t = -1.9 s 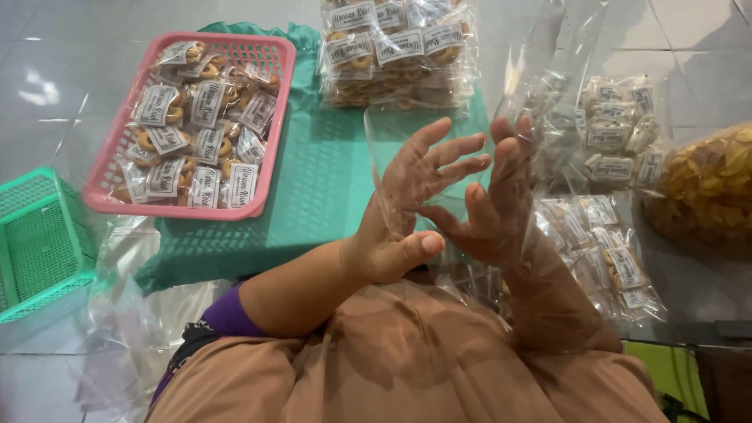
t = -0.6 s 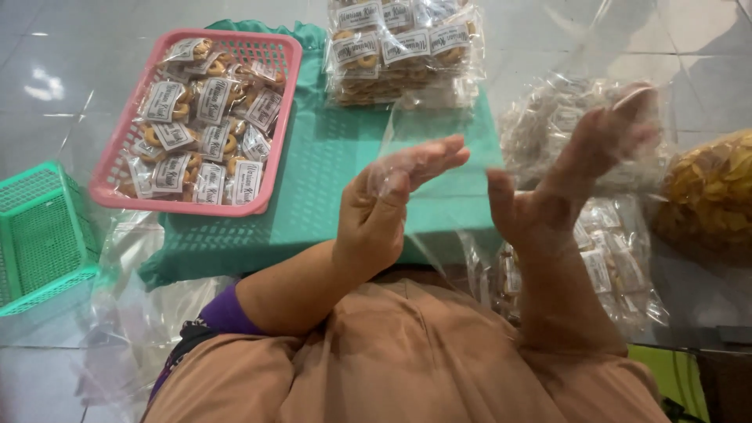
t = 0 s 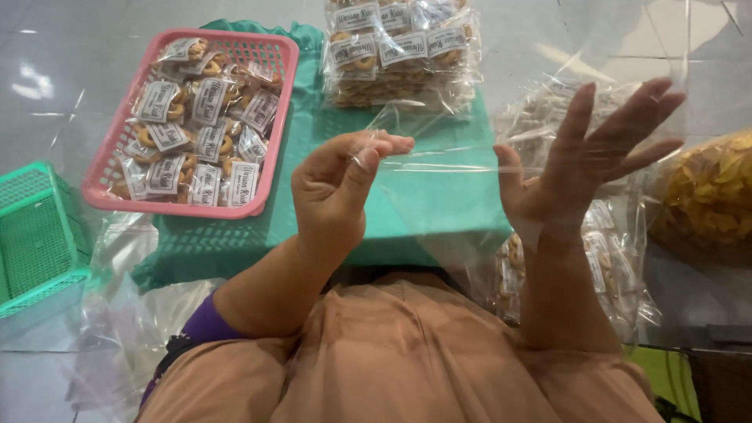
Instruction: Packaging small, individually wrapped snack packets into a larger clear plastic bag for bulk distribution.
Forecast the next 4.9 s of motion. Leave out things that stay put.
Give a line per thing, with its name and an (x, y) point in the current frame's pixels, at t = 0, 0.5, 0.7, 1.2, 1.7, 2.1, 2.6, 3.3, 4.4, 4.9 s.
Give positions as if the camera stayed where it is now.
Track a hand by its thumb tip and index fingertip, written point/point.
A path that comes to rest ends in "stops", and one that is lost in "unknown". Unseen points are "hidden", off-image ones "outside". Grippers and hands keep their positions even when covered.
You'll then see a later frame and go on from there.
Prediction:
large clear plastic bag: (511, 176) (495, 179) (472, 181) (412, 196) (376, 174) (392, 174) (396, 189) (408, 168) (420, 167) (410, 171)
left hand: (373, 155)/(384, 154) (368, 156)/(350, 158) (336, 155)/(320, 90) (316, 132)/(309, 159) (217, 94)/(236, 119) (242, 96)/(266, 118) (278, 112)/(276, 127) (286, 132)/(288, 119) (325, 196)/(303, 127) (365, 209)/(352, 169)
right hand: (499, 151)/(590, 94) (487, 150)/(535, 105) (465, 167)/(500, 123) (410, 162)/(396, 164) (533, 241)/(485, 154) (466, 253)/(451, 178) (567, 211)/(448, 180) (579, 199)/(488, 143) (564, 125)/(572, 100) (523, 144)/(538, 101)

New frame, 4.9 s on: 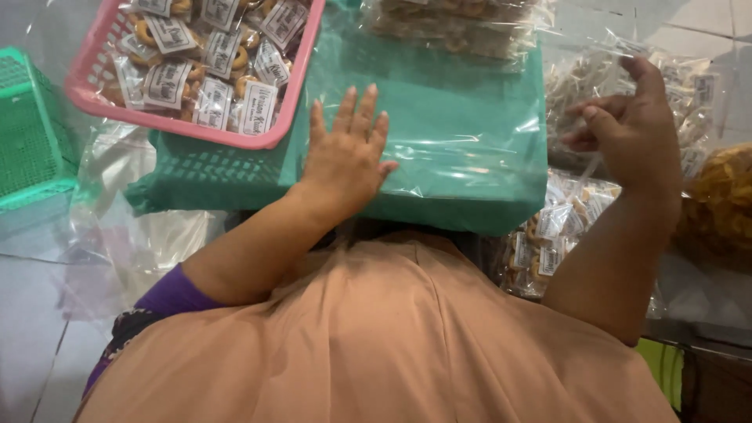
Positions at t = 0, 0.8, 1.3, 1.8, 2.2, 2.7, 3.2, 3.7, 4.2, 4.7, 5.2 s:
large clear plastic bag: (452, 123) (412, 129) (413, 130) (413, 129) (421, 122) (421, 122) (421, 122) (421, 122) (415, 127) (423, 127) (426, 135)
labeled ring snack packet: (155, 5) hidden hidden outside (468, 138) (475, 136) (487, 146) (695, 103) (677, 100) (658, 106) (611, 116)
left hand: (392, 160)/(383, 112) (215, 8)/(194, 8) (192, 23)/(152, 12) outside (437, 158)/(443, 91) (461, 158)/(458, 120) (471, 163)/(465, 132) (499, 163)/(505, 141) (506, 193)/(503, 158) (514, 189)/(520, 142) (517, 180)/(521, 151)
right hand: (591, 112)/(623, 60) (433, 176)/(428, 149) (435, 180)/(428, 149) (441, 164)/(437, 131) (480, 157)/(496, 118) (479, 157)/(517, 102) (491, 153)/(501, 122) (704, 111)/(732, 101) (690, 108)/(719, 90) (669, 101)/(676, 88) (625, 106)/(621, 104)

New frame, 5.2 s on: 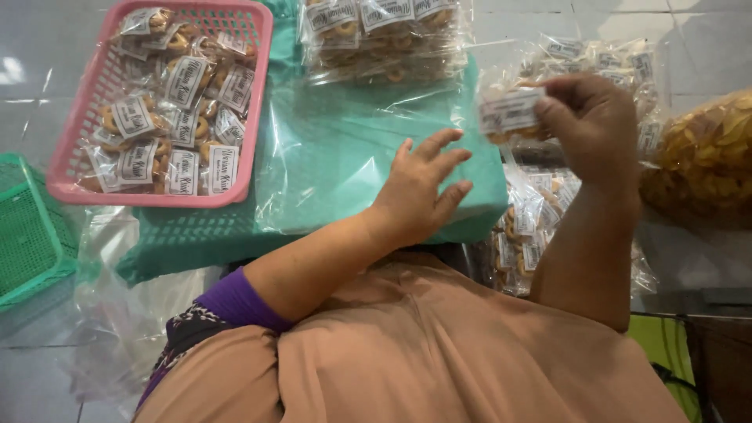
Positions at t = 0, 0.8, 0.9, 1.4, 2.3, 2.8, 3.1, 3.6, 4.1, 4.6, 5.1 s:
large clear plastic bag: (376, 159) (382, 152) (380, 152) (379, 152) (389, 173) (400, 181) (398, 179) (391, 174) (398, 180) (434, 201) (429, 197)
labeled ring snack packet: (512, 114) (490, 129) (496, 127) (464, 143) (395, 147) (389, 146) (377, 134) (350, 128) (341, 125) (390, 150) (379, 147)
left hand: (466, 182)/(467, 156) (424, 128)/(420, 127) (425, 129)/(420, 129) (457, 144)/(445, 147) (513, 193)/(515, 183) (373, 218)/(363, 181) (371, 224)/(360, 184) (367, 227)/(355, 186) (366, 229)/(356, 183) (371, 224)/(362, 180) (360, 228)/(362, 183)
right hand: (545, 99)/(542, 97) (509, 118)/(513, 106) (520, 115)/(522, 103) (475, 141)/(489, 143) (429, 164)/(425, 148) (414, 177)/(405, 163) (407, 183)/(389, 160) (378, 189)/(368, 152) (370, 184)/(358, 149) (444, 212)/(426, 161) (421, 191)/(406, 155)

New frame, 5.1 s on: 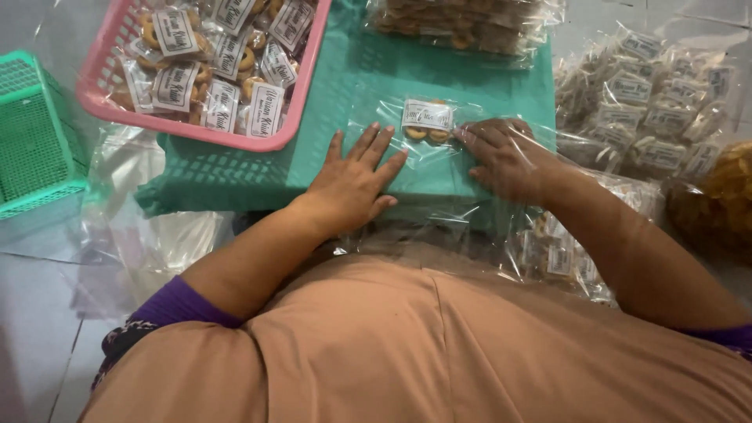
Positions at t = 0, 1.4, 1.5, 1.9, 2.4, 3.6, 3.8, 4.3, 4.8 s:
large clear plastic bag: (470, 182) (461, 175) (462, 175) (460, 173) (460, 168) (436, 158) (433, 159) (428, 140) (424, 141)
labeled ring snack packet: (428, 119) (399, 114) (396, 113) (386, 112) (368, 110) (341, 89) (345, 87) (338, 74) (338, 74)
left hand: (392, 201)/(404, 155) (397, 204)/(409, 161) (397, 204)/(409, 162) (397, 204)/(407, 162) (398, 204)/(408, 162) (403, 161)/(394, 107) (398, 172)/(390, 125) (394, 182)/(396, 131) outside
right hand: (463, 174)/(454, 133) (442, 163)/(432, 116) (433, 160)/(424, 118) (431, 161)/(422, 122) (425, 159)/(418, 138) (679, 125)/(681, 93) (483, 157)/(487, 122) (456, 188)/(458, 150) (470, 181)/(468, 146)

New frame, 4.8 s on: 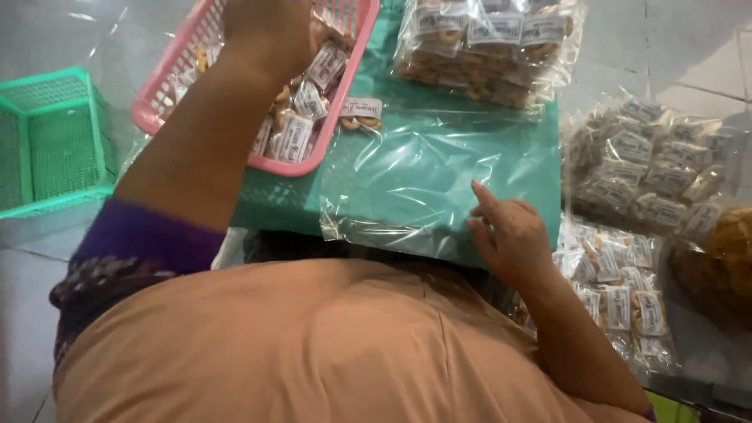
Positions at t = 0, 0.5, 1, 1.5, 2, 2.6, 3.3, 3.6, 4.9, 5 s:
large clear plastic bag: (435, 179) (440, 181) (441, 178) (441, 178) (436, 170) (434, 177) (448, 182) (444, 181) (450, 180) (457, 179)
labeled ring snack packet: hidden hidden (452, 207) (470, 232) (654, 155) (618, 153) (573, 171) (574, 179) (523, 198) (531, 197)
left hand: (320, 29)/(299, 31) (317, 14)/(308, 7) (431, 187)/(426, 188) (463, 217)/(465, 181) (550, 231)/(555, 194) (552, 228)/(543, 184) (572, 182)/(547, 156) (563, 138)/(533, 148) (602, 131)/(578, 141) (626, 125)/(599, 136)
right hand: (475, 219)/(476, 187) (485, 213)/(500, 175) (495, 230)/(486, 177) (480, 241)/(482, 194) (657, 172)/(681, 156) (622, 168)/(637, 154) (573, 188)/(593, 156) (563, 191)/(584, 162) (538, 207)/(539, 205) (523, 196)/(529, 204)

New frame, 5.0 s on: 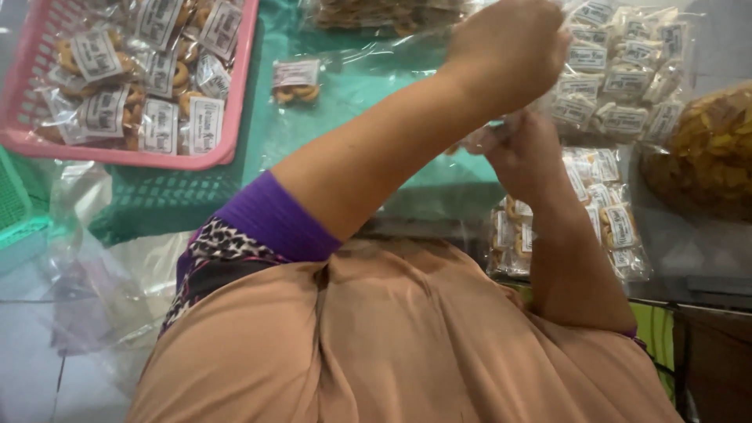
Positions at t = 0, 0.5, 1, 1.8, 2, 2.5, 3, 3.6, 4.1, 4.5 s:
labeled ring snack packet: (482, 139) (433, 120) (381, 135) (356, 129) (349, 129) (318, 130) (301, 126) (282, 124) (266, 121) (266, 113)
left hand: (567, 36)/(542, 54) (349, 145)/(339, 106) (345, 173)/(329, 126) (370, 209)/(392, 170) (369, 210)/(392, 172) (371, 209)/(392, 174) (371, 210)/(391, 176) (371, 212)/(388, 176) (372, 215)/(386, 174) (375, 211)/(380, 159)
right hand: (473, 138)/(481, 146) (468, 125)/(466, 112) (445, 162)/(415, 145) (429, 157)/(408, 136) (421, 155)/(400, 133) (404, 153)/(376, 131) (391, 151)/(363, 129) (379, 146)/(348, 126) (374, 138)/(324, 125) (437, 150)/(416, 107)

